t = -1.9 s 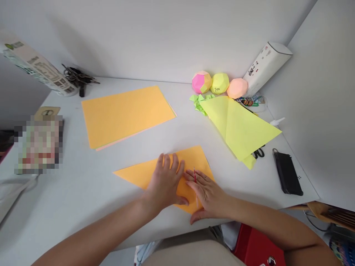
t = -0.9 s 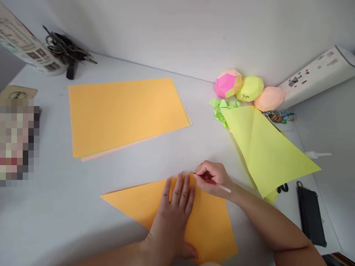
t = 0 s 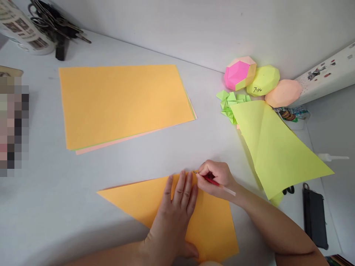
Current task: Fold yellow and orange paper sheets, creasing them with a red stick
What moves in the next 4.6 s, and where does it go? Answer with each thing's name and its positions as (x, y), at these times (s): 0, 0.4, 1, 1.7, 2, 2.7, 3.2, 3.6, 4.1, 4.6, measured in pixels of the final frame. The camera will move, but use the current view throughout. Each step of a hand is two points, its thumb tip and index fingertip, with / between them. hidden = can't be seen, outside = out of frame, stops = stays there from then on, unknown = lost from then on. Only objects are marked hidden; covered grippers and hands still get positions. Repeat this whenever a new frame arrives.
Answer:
folded orange paper sheet: (186, 212) (186, 212) (186, 212) (186, 211) (185, 206) (174, 175) stops
thin red stick: (215, 183) (215, 183) (216, 183) (216, 183) (237, 167) (224, 204) (225, 243) (220, 244) stops
left hand: (201, 256)/(197, 187) (200, 255)/(196, 185) (200, 255)/(196, 185) (200, 255)/(196, 186) (198, 245)/(193, 181) (189, 212)/(186, 178) (193, 218)/(186, 175) stops
right hand: (198, 176)/(205, 180) (199, 176)/(205, 180) (199, 176)/(206, 180) (199, 177)/(206, 181) (221, 157)/(228, 162) (205, 198)/(212, 198) (203, 236)/(212, 239) (201, 237)/(207, 242) stops

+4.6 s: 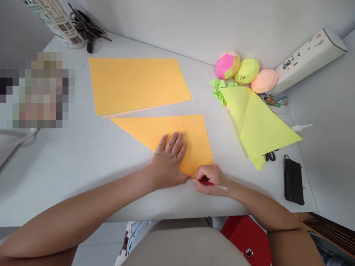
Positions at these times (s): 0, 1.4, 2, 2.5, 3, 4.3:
folded orange paper sheet: (175, 140) (175, 140) (176, 140) (177, 141) (177, 141) (172, 159)
thin red stick: (210, 184) (209, 183) (222, 167) (222, 163) (220, 163) (280, 154)
large creased yellow paper sheet: (256, 121) (256, 121) (256, 121) (256, 121) (256, 121) (266, 119)
right hand: (197, 180)/(201, 184) (196, 181)/(200, 184) (207, 160)/(212, 162) (207, 155)/(209, 156) (208, 157)/(208, 158) (276, 143)/(267, 142)

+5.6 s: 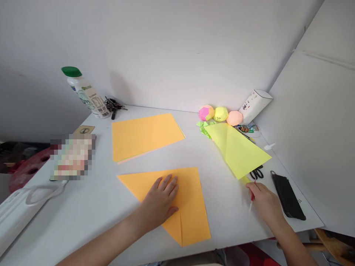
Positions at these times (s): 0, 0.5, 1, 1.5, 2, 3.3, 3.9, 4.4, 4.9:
folded orange paper sheet: (173, 199) (174, 199) (172, 193) (171, 186) stops
thin red stick: (252, 198) (199, 180) (203, 184) (204, 183) (204, 182) (214, 178) (214, 178) (213, 178) (212, 184)
small yellow paper piece: (247, 182) (192, 171) stops
left hand: (178, 205)/(178, 188) (183, 188)/(180, 188) (185, 192)/(193, 181) (183, 193)/(191, 181) (181, 192)/(190, 180) stops
right hand: (257, 194)/(247, 192) (201, 179)/(201, 187) (198, 182)/(197, 187) (199, 181)/(195, 182) (198, 182)/(194, 182) (201, 173)/(200, 177) (201, 173)/(199, 177) (202, 172)/(199, 177) (200, 177)/(200, 180)

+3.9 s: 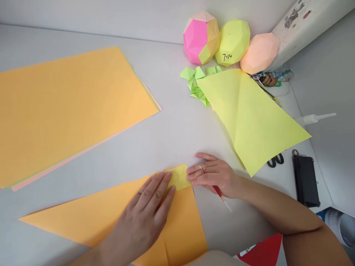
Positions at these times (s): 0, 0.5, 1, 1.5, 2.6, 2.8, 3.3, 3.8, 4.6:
folded orange paper sheet: (136, 220) (136, 220) (136, 220) (137, 221) (135, 218) (137, 219) (138, 219) (138, 221) (143, 216)
thin red stick: (218, 191) (217, 190) (214, 197) stops
left hand: (162, 203)/(174, 190) (162, 204)/(174, 189) (163, 206)/(176, 189) (164, 204)/(176, 188) (163, 203)/(175, 189) (164, 201)/(174, 191) (169, 205)/(172, 191) (167, 206)/(170, 194) (163, 205)/(168, 197)

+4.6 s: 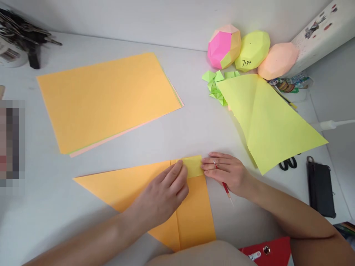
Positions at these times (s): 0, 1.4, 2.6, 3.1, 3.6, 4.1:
thin red stick: (225, 187) (226, 187) (195, 159) stops
small yellow paper piece: (191, 166) (193, 167) (183, 160) stops
left hand: (178, 190)/(182, 184) (196, 207)/(192, 171) (198, 223)/(191, 170) stops
right hand: (211, 170)/(206, 176) (210, 171)/(205, 176) (179, 158)/(186, 163) stops

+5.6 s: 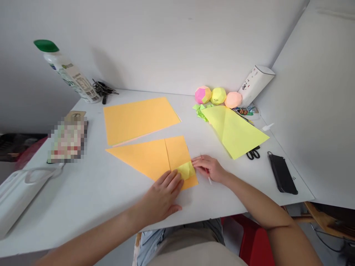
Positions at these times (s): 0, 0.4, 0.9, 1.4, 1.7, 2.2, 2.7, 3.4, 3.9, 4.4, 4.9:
folded orange paper sheet: (161, 159) (163, 158) (164, 151) stops
thin red stick: (207, 174) (206, 176) (208, 163) stops
small yellow paper piece: (185, 171) (184, 173) (189, 164) (191, 167) stops
left hand: (184, 204)/(183, 181) (174, 190)/(183, 183) (178, 176)/(187, 172) (178, 179)/(193, 176) (176, 179)/(194, 177) (176, 181)/(195, 179) (176, 181)/(195, 179) (176, 181)/(194, 179) (176, 180)/(194, 179) (175, 180)/(193, 179) (175, 179)/(191, 179)
right hand: (198, 166)/(195, 168) (195, 173)/(191, 171) (197, 162)/(194, 160) (199, 166)/(197, 168) (199, 167)/(197, 170) (199, 168)/(197, 170) (199, 169)/(197, 171) (198, 170)/(198, 172) (200, 169)/(199, 172) (200, 170)/(198, 167) (200, 169)/(198, 167)

